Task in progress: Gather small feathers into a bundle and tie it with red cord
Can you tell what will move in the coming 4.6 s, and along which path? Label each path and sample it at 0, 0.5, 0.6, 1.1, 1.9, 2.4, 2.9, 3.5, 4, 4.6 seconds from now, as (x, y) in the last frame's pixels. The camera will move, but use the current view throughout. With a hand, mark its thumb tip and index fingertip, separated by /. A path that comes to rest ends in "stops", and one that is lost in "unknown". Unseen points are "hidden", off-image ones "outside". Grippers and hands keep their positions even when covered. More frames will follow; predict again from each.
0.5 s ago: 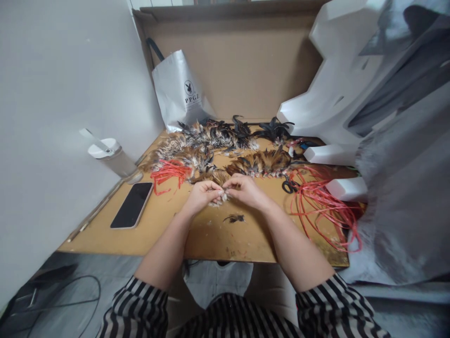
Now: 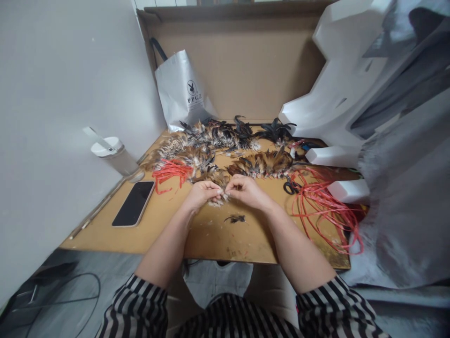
small bundle of golden-brown feathers: (223, 184) (221, 183) (221, 183) (223, 184) (223, 185) (225, 184) (225, 182) (221, 178) (231, 168) (223, 171)
right hand: (228, 191)/(227, 194) (227, 190)/(224, 191) (228, 190)/(223, 188) (227, 192)/(224, 191) (228, 192)/(224, 194) (235, 185)/(232, 187) (234, 181)/(230, 182) (226, 186)/(221, 187) (242, 169)/(242, 170) (226, 180)/(228, 181)

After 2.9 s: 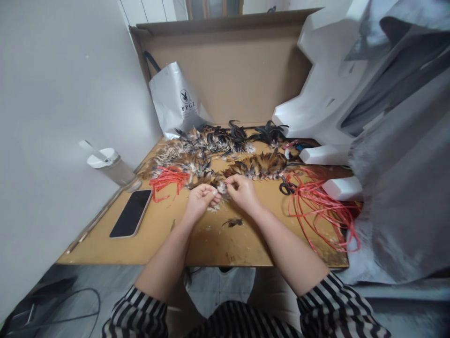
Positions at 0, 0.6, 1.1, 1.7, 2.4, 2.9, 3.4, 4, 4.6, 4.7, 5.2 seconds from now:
small bundle of golden-brown feathers: (221, 187) (217, 184) (226, 173) (218, 176) (217, 181) stops
right hand: (230, 186)/(226, 187) (222, 191)/(217, 192) (237, 173)/(237, 174) (222, 185)/(224, 186) (217, 189)/(221, 191) stops

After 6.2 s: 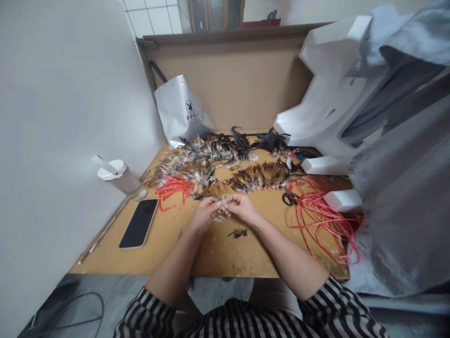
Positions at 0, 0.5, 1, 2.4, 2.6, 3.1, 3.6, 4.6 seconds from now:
small bundle of golden-brown feathers: (219, 193) (221, 192) (254, 174) hidden hidden hidden hidden hidden
left hand: (222, 204)/(219, 204) (223, 203)/(220, 202) (222, 202)/(223, 200) (204, 193)/(205, 194) (203, 193)/(205, 194) (205, 193)/(207, 194) (209, 195)/(211, 196) (211, 198)/(211, 201)
right hand: (223, 206)/(225, 204) (226, 204)/(228, 203) (259, 181)/(260, 181) (235, 201)/(232, 203) (229, 203)/(227, 206) (214, 209)/(216, 208) (221, 197)/(224, 199) (227, 215)/(225, 215)

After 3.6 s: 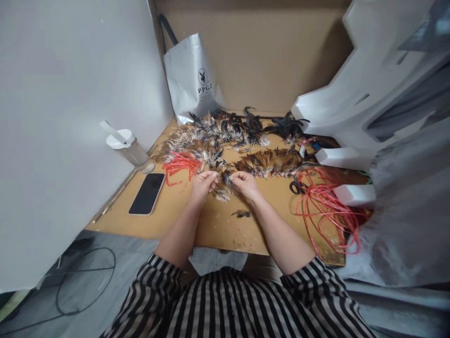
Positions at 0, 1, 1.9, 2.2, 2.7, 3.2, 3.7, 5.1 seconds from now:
left hand: (217, 174)/(218, 176) (219, 177)/(218, 180) (225, 182)/(226, 184) (226, 183)/(226, 185) (225, 183)/(224, 183) (226, 184)/(225, 184) (229, 186)/(224, 181) (218, 177)/(216, 178)
right hand: (229, 178)/(231, 180) (232, 195)/(231, 196) (228, 177)/(229, 181) (226, 178)/(227, 182) (227, 180)/(227, 180) (227, 180)/(229, 183) (226, 181)/(227, 183) (232, 187)/(231, 189)

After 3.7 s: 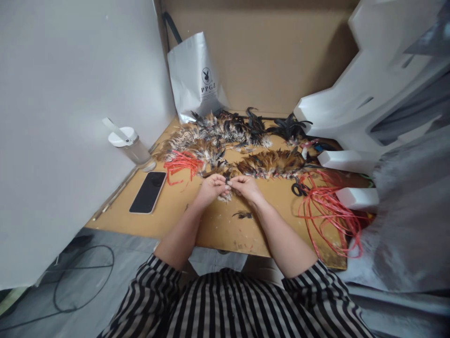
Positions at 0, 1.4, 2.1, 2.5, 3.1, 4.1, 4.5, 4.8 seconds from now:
left hand: (231, 187)/(226, 181) (220, 178)/(218, 178) (222, 180)/(222, 181) (223, 183)/(223, 183) (226, 183)/(222, 183) (228, 184)/(223, 184) stops

